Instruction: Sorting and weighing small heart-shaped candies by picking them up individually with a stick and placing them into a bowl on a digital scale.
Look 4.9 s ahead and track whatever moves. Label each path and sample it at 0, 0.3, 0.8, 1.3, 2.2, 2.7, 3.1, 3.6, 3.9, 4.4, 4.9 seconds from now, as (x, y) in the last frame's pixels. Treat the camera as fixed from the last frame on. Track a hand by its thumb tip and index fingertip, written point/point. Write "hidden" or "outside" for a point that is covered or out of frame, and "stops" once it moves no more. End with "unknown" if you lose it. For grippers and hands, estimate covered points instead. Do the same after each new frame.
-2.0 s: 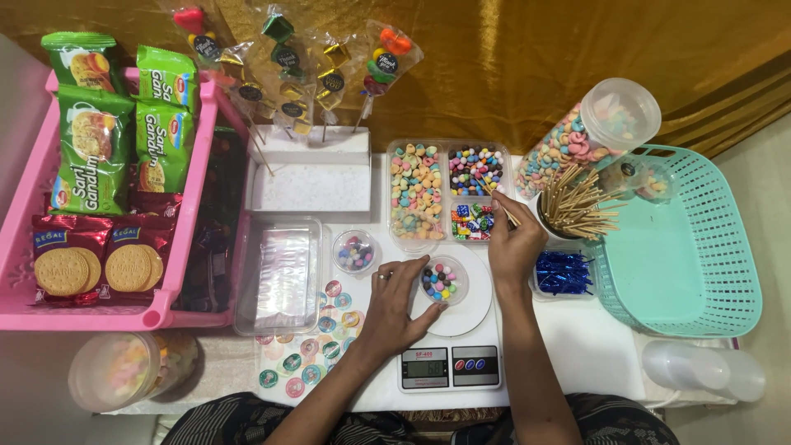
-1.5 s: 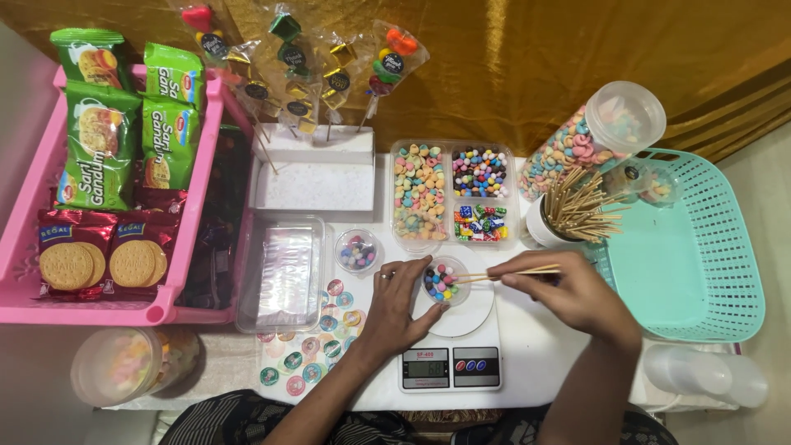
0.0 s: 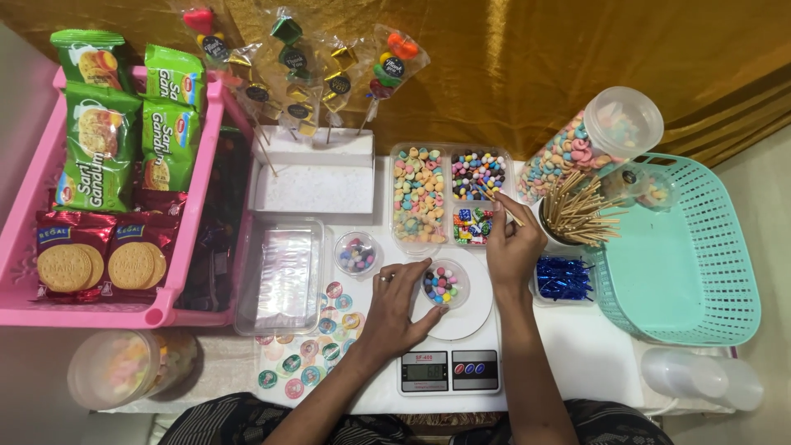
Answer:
pair of thin wooden sticks: (504, 209) (498, 206) (509, 206) (510, 261) (503, 252) (511, 209) (511, 217) (484, 256) (481, 260) (457, 271) (495, 283)
right hand: (499, 207)/(493, 196) (497, 209)/(492, 198) (508, 204)/(501, 194) (517, 265)/(502, 262) (504, 253)/(490, 249) (502, 207)/(497, 197) (495, 216)/(489, 207) (482, 263)/(474, 257) (479, 266)/(471, 260) (456, 287)/(446, 284) (477, 295)/(474, 282)

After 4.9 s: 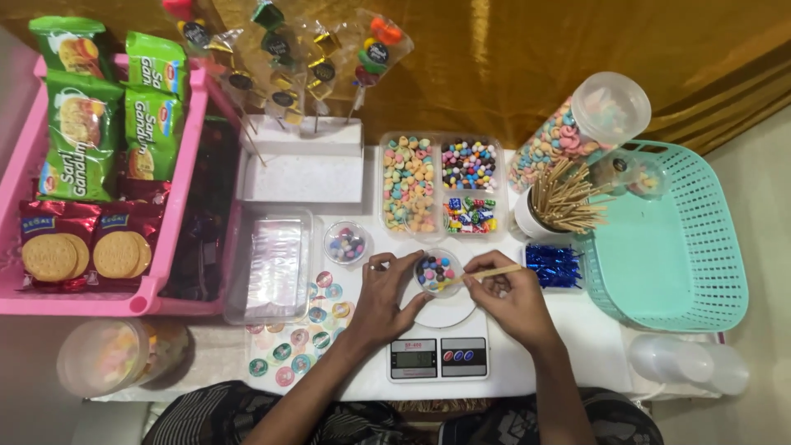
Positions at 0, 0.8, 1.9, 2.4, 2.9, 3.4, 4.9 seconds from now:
pair of thin wooden sticks: (487, 273) (497, 256) (502, 268) (497, 267) stops
right hand: (468, 285)/(466, 272) (486, 260)/(484, 255) (496, 273)/(491, 269) (491, 273)/(486, 269) stops

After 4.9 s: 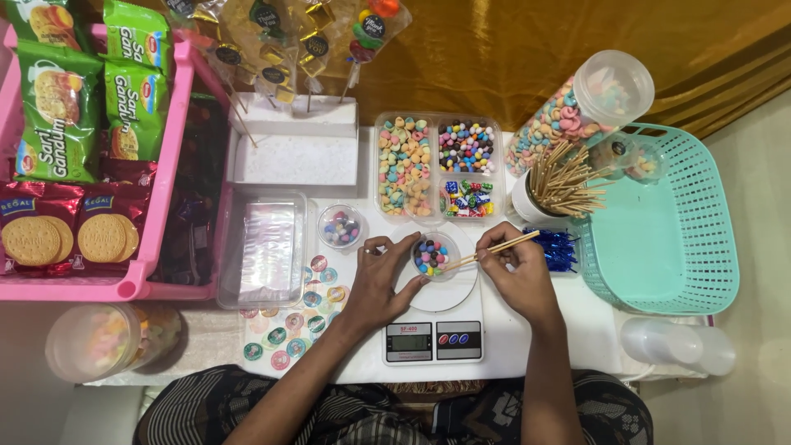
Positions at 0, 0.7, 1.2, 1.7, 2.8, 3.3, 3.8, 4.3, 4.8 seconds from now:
pair of thin wooden sticks: (491, 251) (485, 249) (482, 250) (482, 249) (480, 248) (476, 247) stops
right hand: (483, 255)/(480, 251) (476, 255)/(472, 249) (476, 255)/(472, 249) (475, 255)/(472, 249) (472, 254)/(469, 248) (470, 252)/(468, 247) (468, 250)/(466, 244) stops

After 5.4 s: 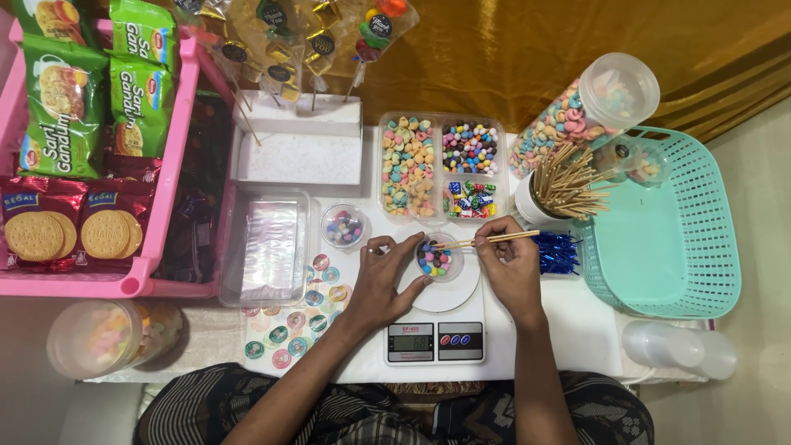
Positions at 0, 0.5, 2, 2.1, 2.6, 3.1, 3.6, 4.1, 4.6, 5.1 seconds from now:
right hand: (478, 241)/(477, 236) (476, 239)/(475, 235) (485, 245)/(485, 242) (486, 246)/(485, 242) (485, 247)/(485, 245) (476, 251)/(476, 247) (484, 248)/(484, 245) (483, 252)/(482, 249) (470, 256)/(468, 253) (476, 257)/(472, 254)

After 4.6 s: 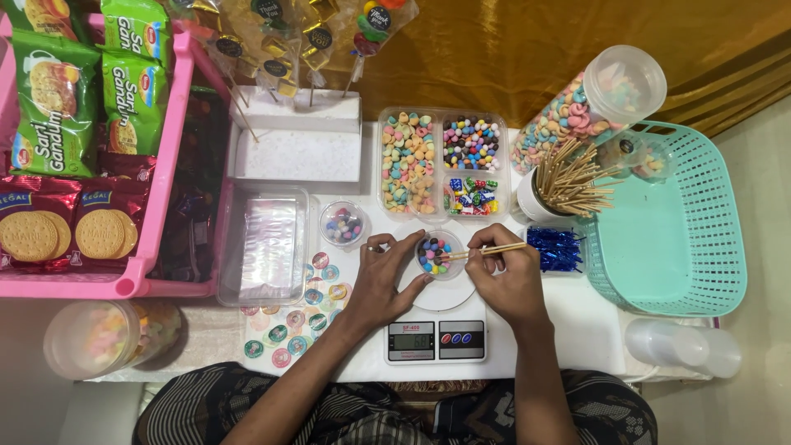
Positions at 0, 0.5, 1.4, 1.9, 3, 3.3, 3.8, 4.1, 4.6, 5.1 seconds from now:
pair of thin wooden sticks: (483, 251) (486, 254) (495, 247) (527, 199) (470, 163) (474, 162) (511, 240) (485, 235) (503, 183) (480, 177)
right hand: (471, 254)/(469, 252) (477, 255)/(473, 253) (482, 249)/(481, 246) (503, 188)/(503, 188) (464, 161)/(464, 148) (468, 160)/(467, 149) (497, 252)/(489, 240) (474, 243)/(464, 236) (486, 170)/(483, 158) (470, 173)/(469, 163)

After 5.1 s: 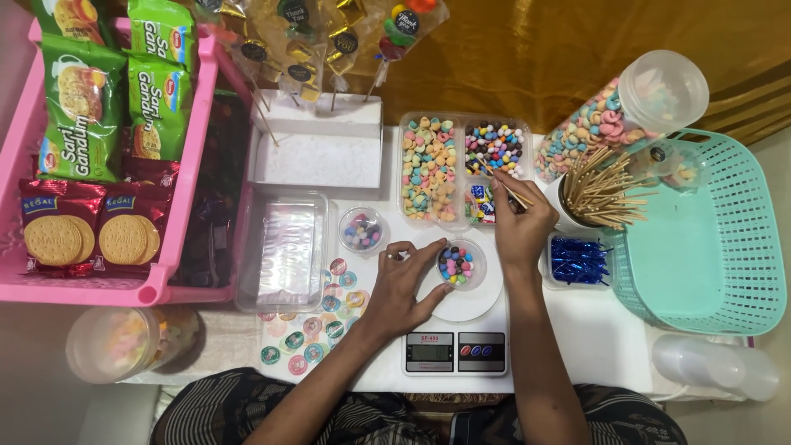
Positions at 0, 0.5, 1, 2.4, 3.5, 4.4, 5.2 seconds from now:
pair of thin wooden sticks: (504, 187) (499, 180) (499, 181) (548, 230) (513, 179) (521, 184) (513, 245)
right hand: (494, 182)/(493, 172) (496, 180)/(495, 171) (490, 182)/(490, 168) (518, 241)/(509, 227) (507, 181)/(507, 168) (511, 181)/(512, 170) (508, 252)/(494, 245)

